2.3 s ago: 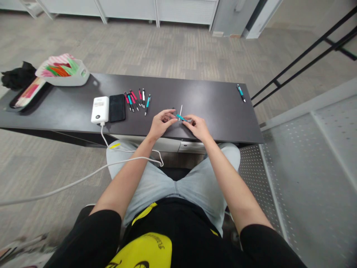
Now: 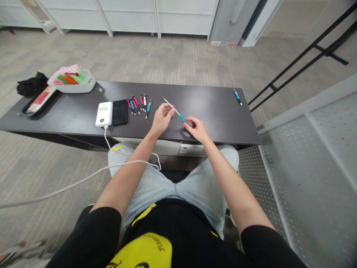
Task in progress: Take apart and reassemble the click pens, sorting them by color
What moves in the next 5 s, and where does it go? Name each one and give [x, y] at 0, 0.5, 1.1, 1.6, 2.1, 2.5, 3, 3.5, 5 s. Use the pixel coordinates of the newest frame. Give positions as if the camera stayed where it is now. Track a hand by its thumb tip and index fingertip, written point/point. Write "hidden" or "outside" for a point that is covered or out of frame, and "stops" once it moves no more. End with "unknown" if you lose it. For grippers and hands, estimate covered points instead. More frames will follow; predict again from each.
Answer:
white ink refill: [171, 106] [179, 111] [180, 111] [179, 111] [179, 112] [179, 111] [181, 112] [185, 108] [176, 113]
left hand: [177, 108]/[171, 108] [183, 114]/[179, 111] [182, 110]/[177, 111] [180, 109]/[175, 110] [182, 108]/[175, 111] [180, 108]/[175, 110] [185, 112]/[180, 115] [174, 116]/[175, 114] [174, 109]/[168, 108]

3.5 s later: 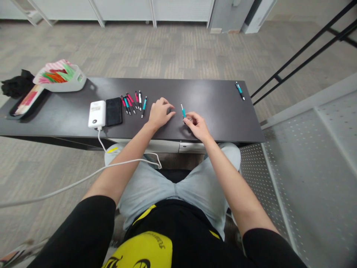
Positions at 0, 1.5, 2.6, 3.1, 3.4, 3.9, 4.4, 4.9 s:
teal click pen (barrel): [184, 115] [179, 119] [180, 117] [181, 117] [179, 119] [178, 122] [178, 122] [180, 119]
white ink refill: [182, 107] [173, 113] [176, 111] [177, 110] [173, 113] [170, 118] [171, 119] hidden
left hand: [172, 114]/[173, 111] [170, 107]/[165, 105] [165, 113]/[167, 107] [172, 112]/[168, 108] [163, 109]/[158, 107] [162, 111]/[158, 110] [166, 114]/[162, 113] [173, 118]/[164, 118]
right hand: [180, 119]/[183, 118] [177, 123]/[180, 123] [178, 122]/[181, 122] [177, 121]/[181, 121] [177, 124]/[180, 124] [176, 126]/[179, 126] [176, 126]/[179, 126] [180, 120]/[181, 122]

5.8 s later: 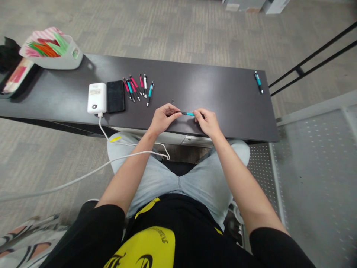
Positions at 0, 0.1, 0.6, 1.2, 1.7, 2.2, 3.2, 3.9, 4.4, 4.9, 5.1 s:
small metal pen tip: [173, 100] [173, 100] [173, 100] [173, 100] [173, 100] [173, 100] [173, 100] [177, 106] [180, 109] stops
left hand: [184, 115]/[177, 114] [184, 115]/[177, 114] [185, 116]/[178, 115] [184, 116]/[178, 115] [186, 116]/[178, 116] [186, 116]/[180, 116] [188, 115]/[181, 115] [173, 100]/[173, 101] [182, 108]/[178, 107] [183, 110]/[178, 110] [183, 112]/[179, 110]
right hand: [190, 111]/[192, 117] [187, 115]/[191, 113] [187, 114]/[190, 118] [187, 114]/[190, 118] [186, 116]/[189, 120] [185, 117]/[186, 120] [186, 117]/[185, 118] [188, 113]/[187, 114] [187, 114]/[187, 115] [189, 112]/[190, 117] [186, 115]/[190, 115]

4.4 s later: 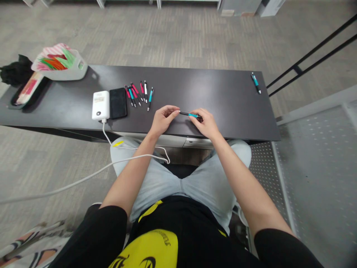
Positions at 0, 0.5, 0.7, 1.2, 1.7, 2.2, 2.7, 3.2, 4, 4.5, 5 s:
teal click pen (barrel): [191, 115] [190, 115] [191, 116] [192, 116] [190, 116] [191, 117] [190, 116] [190, 115] [189, 115] [206, 101] [265, 85]
black pen grip section: [184, 113] [184, 114] [184, 114] [184, 114] [184, 115] [184, 116] [183, 113] [182, 113] [182, 112] [197, 98] [253, 87]
small metal pen tip: [179, 112] [179, 113] [180, 113] [180, 114] [180, 114] [180, 115] [178, 112] [178, 111] [186, 102] [192, 95] [248, 87]
right hand: [187, 117]/[187, 117] [188, 115]/[189, 119] [185, 118]/[189, 117] [186, 117]/[189, 119] [185, 117]/[187, 120] [184, 119]/[187, 120] [185, 117]/[187, 118] [186, 119]/[188, 118] [188, 115]/[188, 117] [208, 105]/[209, 105] [260, 86]/[258, 87]

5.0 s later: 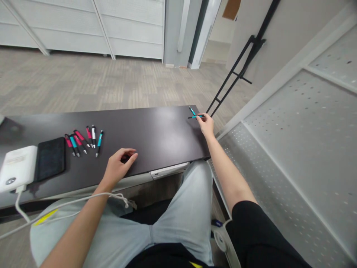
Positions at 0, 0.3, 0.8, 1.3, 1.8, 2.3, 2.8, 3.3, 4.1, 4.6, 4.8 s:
teal click pen (barrel): [197, 116] [193, 109] [185, 114] stops
teal click pen: [99, 143] [99, 143] [99, 143] [99, 143] [99, 143] [99, 143] [99, 143] [99, 143] [131, 142] [138, 146] [138, 146]
left hand: [138, 155]/[136, 154] [138, 155]/[136, 155] [134, 155]/[135, 155] [137, 158]/[137, 156] [139, 156]/[137, 155] [137, 154]/[137, 155] [137, 155]/[137, 155] [124, 147]/[126, 145] [122, 147]/[120, 149] [133, 135]/[136, 140] [133, 134]/[137, 140]
right hand: [197, 116]/[196, 116] [192, 107]/[191, 106] [188, 110]/[189, 106] [185, 118]/[190, 118] [182, 117]/[188, 117] [184, 116]/[187, 118] [185, 115]/[188, 115] [166, 137]/[167, 138] [159, 140]/[156, 135] [142, 145]/[139, 151] [141, 147]/[139, 151]

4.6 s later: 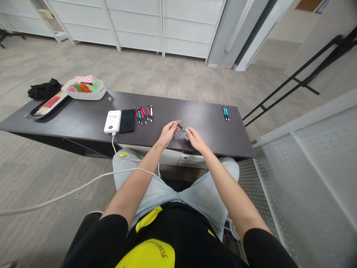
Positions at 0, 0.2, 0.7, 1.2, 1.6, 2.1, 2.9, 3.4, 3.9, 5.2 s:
teal click pen: [182, 129] [182, 129] [184, 130] [171, 124] [154, 120] stops
teal click pen: [140, 115] [140, 115] [140, 115] [140, 115] [143, 112] [192, 109] [195, 105] [189, 108] [190, 109] [193, 107]
left hand: [181, 119]/[180, 124] [180, 119]/[180, 124] [158, 116]/[158, 116] [144, 123]/[142, 122] [144, 122]/[141, 122] [189, 106]/[187, 108] [190, 107]/[187, 105] [185, 97]/[187, 103] [182, 98]/[184, 105] [185, 102]/[185, 104]
right hand: [184, 129]/[180, 134] [181, 131]/[179, 134] [185, 132]/[183, 131] [172, 130]/[172, 130] [156, 119]/[161, 119] [194, 107]/[196, 109] [199, 103]/[201, 106] [190, 105]/[188, 117] [186, 108]/[188, 114] [190, 107]/[190, 111]

